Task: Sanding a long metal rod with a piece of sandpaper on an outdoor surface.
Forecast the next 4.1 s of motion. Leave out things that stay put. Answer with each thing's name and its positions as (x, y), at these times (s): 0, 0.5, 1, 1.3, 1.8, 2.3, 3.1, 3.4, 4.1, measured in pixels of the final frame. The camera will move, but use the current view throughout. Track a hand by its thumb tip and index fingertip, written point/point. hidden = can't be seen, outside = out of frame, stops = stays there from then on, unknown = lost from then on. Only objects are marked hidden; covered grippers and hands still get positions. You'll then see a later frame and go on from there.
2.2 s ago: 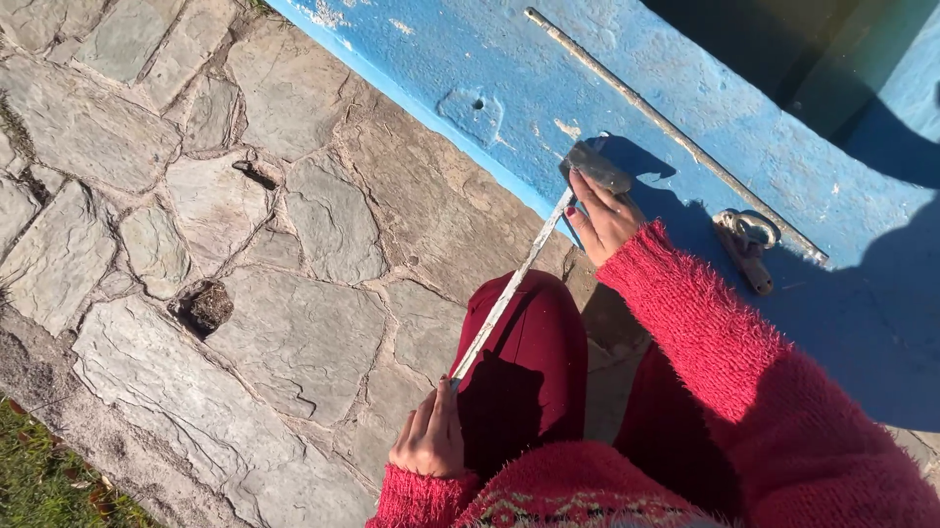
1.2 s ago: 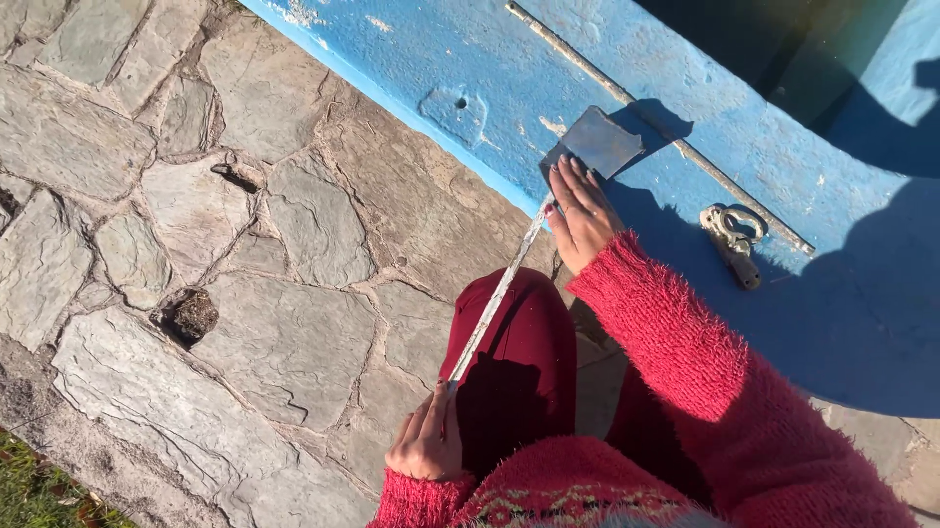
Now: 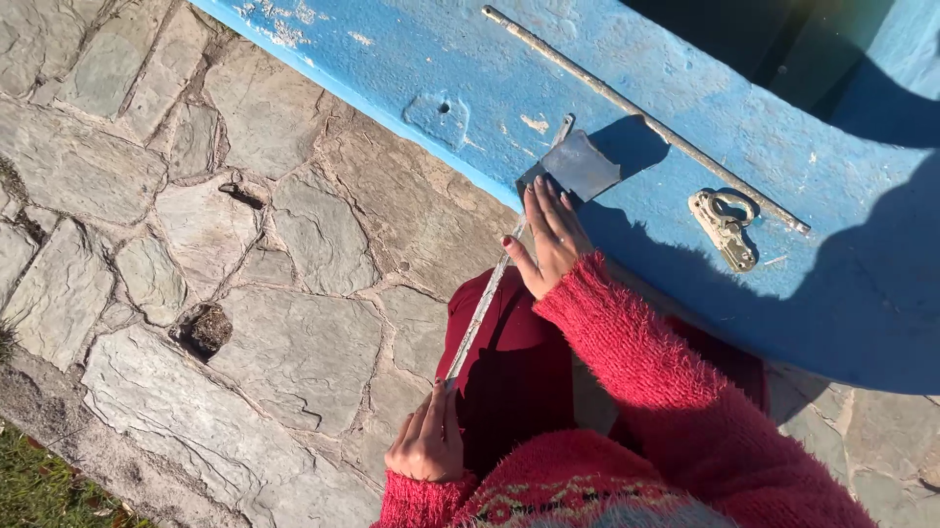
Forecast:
dark gray sandpaper piece: (574, 169) (589, 146) (555, 129) (560, 164) (572, 161) (529, 195) (562, 127) (542, 167) (560, 124)
left hand: (449, 393)/(439, 380) (452, 389)/(444, 378) (454, 392)/(444, 381) (455, 384)/(448, 376) (458, 391)/(469, 389) (461, 395)/(474, 395) (482, 400)/(493, 396) (486, 400)/(495, 397) (488, 399)/(482, 393)
right hand: (507, 236)/(531, 184) (517, 196)/(546, 161) (519, 159)/(545, 142) (513, 220)/(534, 175) (509, 215)/(538, 174) (487, 224)/(525, 183) (488, 170)/(547, 125) (481, 218)/(531, 161) (488, 172)/(545, 122)

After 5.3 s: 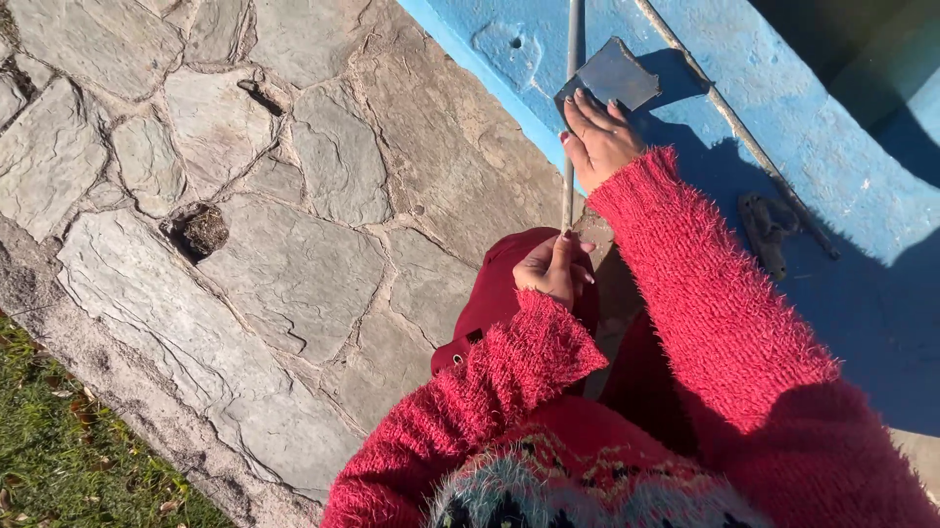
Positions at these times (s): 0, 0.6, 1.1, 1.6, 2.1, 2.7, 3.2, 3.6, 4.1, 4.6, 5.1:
flat gray metal rod: (571, 103) (588, 145) (604, 133) (600, 130) (569, 102) (557, 92) (546, 78) (548, 90) (552, 176) (554, 184) (545, 182)
dark gray sandpaper piece: (611, 79) (600, 37) (619, 132) (622, 148) (738, 210) (747, 234) (736, 184) (733, 141) (625, 97) (576, 137) (609, 85)
left hand: (566, 237)/(581, 238) (615, 293)/(628, 312) (637, 286)/(646, 308) (648, 284)/(653, 298) (585, 238)/(588, 221) (536, 106)/(549, 71) (481, 100)/(527, 71) (471, 126)/(462, 92) (445, 271)/(447, 247) (465, 294)/(463, 273) (470, 293)/(467, 272)
right hand: (566, 137)/(568, 100) (572, 99)/(569, 55) (600, 169)/(599, 129) (595, 200)/(600, 146) (764, 238)/(756, 204) (773, 272)/(768, 235) (763, 208)/(752, 178) (762, 147)/(758, 145) (585, 146)/(590, 131) (507, 179)/(572, 136) (517, 140)/(584, 115)

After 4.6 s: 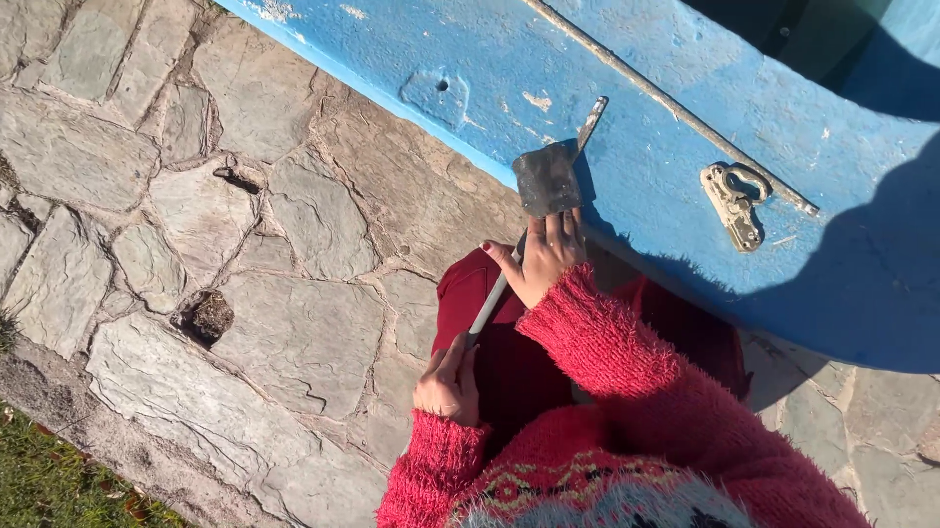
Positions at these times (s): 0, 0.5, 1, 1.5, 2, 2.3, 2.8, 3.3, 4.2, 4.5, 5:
flat gray metal rod: (535, 227) (526, 228) (521, 234) (523, 220) (518, 229) (522, 224) (532, 208) (532, 193) (538, 187) stops
dark gray sandpaper piece: (546, 179) (568, 123) (574, 92) (542, 147) (564, 102) (564, 96) (509, 244) (532, 167) (501, 222) (515, 199) (494, 249)
left hand: (469, 352)/(464, 331) (474, 352)/(466, 331) (472, 357)/(466, 338) (473, 352)/(465, 333) (474, 352)/(467, 334) (474, 356)/(469, 335) (478, 354)/(472, 331) (470, 326)/(464, 301) (470, 322)/(467, 296) (470, 321)/(467, 295) (478, 329)/(475, 293)
right hand: (486, 235)/(543, 177) (488, 195)/(552, 153) (496, 145)/(561, 114) (475, 188)/(541, 134) (483, 154)/(557, 108) (484, 150)/(538, 159) (470, 314)/(502, 254) (508, 227)/(525, 191) (497, 272)/(509, 229) (502, 267)/(514, 228) (474, 332)/(499, 268)

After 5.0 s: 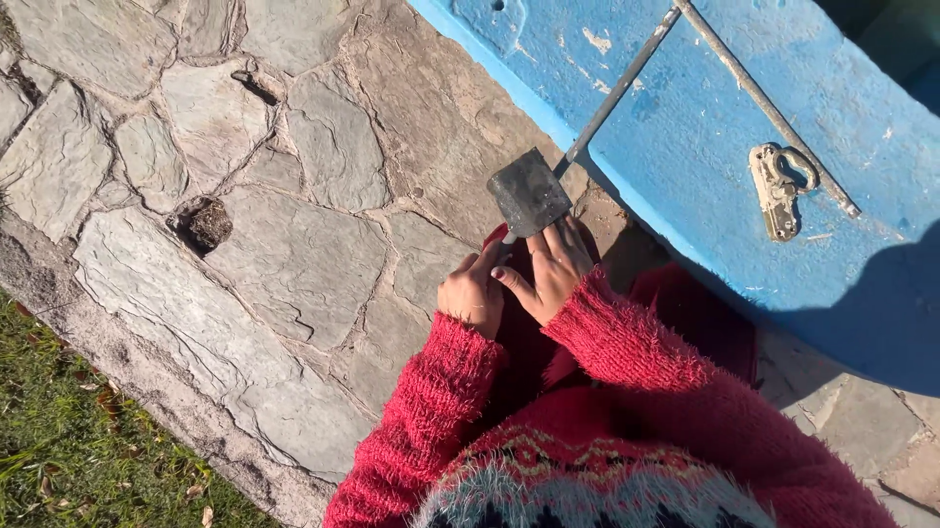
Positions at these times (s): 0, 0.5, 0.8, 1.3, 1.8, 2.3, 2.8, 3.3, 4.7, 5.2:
flat gray metal rod: (590, 129) (569, 132) (566, 134) (571, 122) (571, 131) (569, 125) (570, 125) (565, 131) (557, 145) (557, 142)
dark gray sandpaper piece: (529, 192) (561, 130) (564, 114) (535, 157) (613, 33) (577, 95) (601, 67) (580, 87) (577, 89) (612, 9)
left hand: (494, 274)/(498, 236) (504, 267)/(505, 251) (500, 269)/(502, 255) (497, 266)/(499, 252) (508, 270)/(501, 255) (504, 267)/(497, 251) (505, 267)/(497, 250) (504, 271)/(496, 251) (495, 274)/(489, 257) (492, 281)/(484, 262)
right hand: (494, 273)/(528, 214) (495, 218)/(543, 179) (497, 196)/(548, 152) (479, 234)/(536, 179) (532, 94)/(595, 54) (500, 146)/(572, 89) (501, 135)/(580, 84) (506, 142)/(574, 97) (509, 131)/(575, 92) (535, 48)/(597, 40)

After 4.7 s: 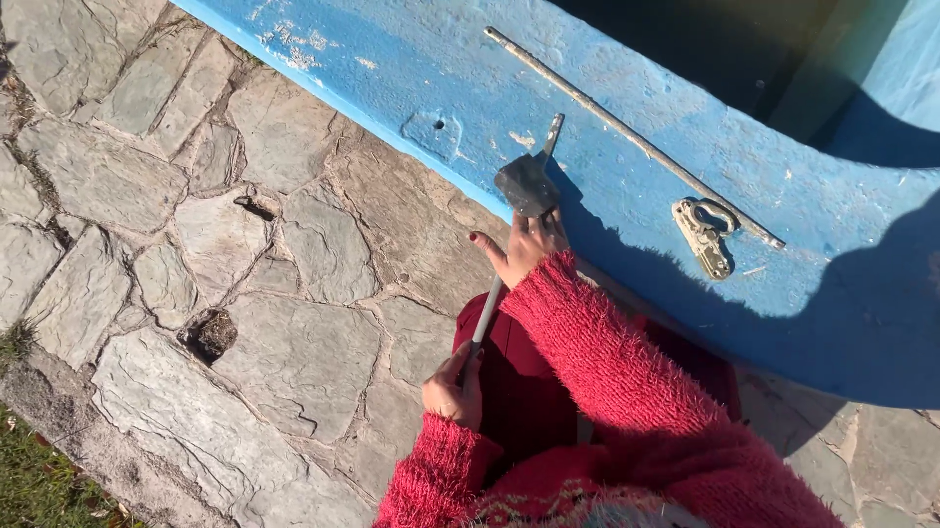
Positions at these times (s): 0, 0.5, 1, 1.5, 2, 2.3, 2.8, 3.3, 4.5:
flat gray metal rod: (517, 235) (516, 233) (521, 238) (513, 248) (508, 247) (506, 248) (503, 248) (504, 250) (500, 261)
dark gray sandpaper piece: (527, 186) (547, 120) (522, 210) (542, 140) (536, 142) (534, 138) (522, 159) (536, 130) (622, 162)
left hand: (476, 356)/(469, 341) (474, 363)/(465, 346) (477, 362)/(470, 344) (473, 372)/(477, 357) (472, 373)/(476, 357) (469, 371)/(477, 357) (469, 372)/(473, 357) (467, 372)/(471, 358) (446, 388)/(443, 360)
right hand: (472, 229)/(528, 187) (485, 159)/(542, 142) (465, 269)/(518, 218) (476, 188)/(534, 145) (475, 182)/(534, 145) (471, 186)/(528, 147) (468, 204)/(530, 152) (471, 187)/(529, 150) (657, 164)/(646, 146)

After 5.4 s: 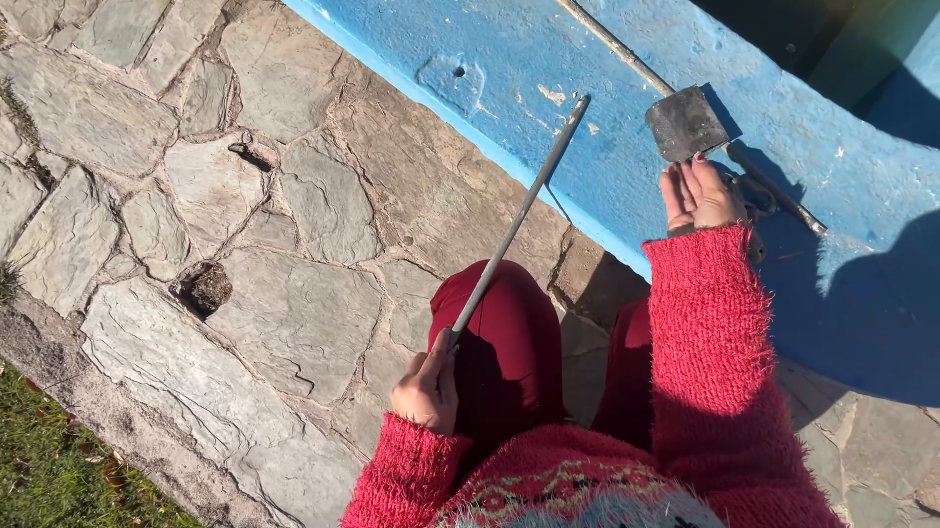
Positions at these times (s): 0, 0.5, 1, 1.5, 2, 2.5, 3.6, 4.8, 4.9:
dark gray sandpaper piece: (686, 125) (677, 84) (530, 146) (533, 130) (539, 108) (535, 97) (538, 132) (538, 122) (533, 123)
right hand: (709, 158)/(704, 156) (675, 104)/(681, 115) (556, 182)/(558, 170) (518, 180)/(546, 142) (498, 145)/(554, 128) (489, 134)/(547, 118) (488, 185)/(565, 138) (500, 160)/(552, 134) (498, 160)/(551, 128)

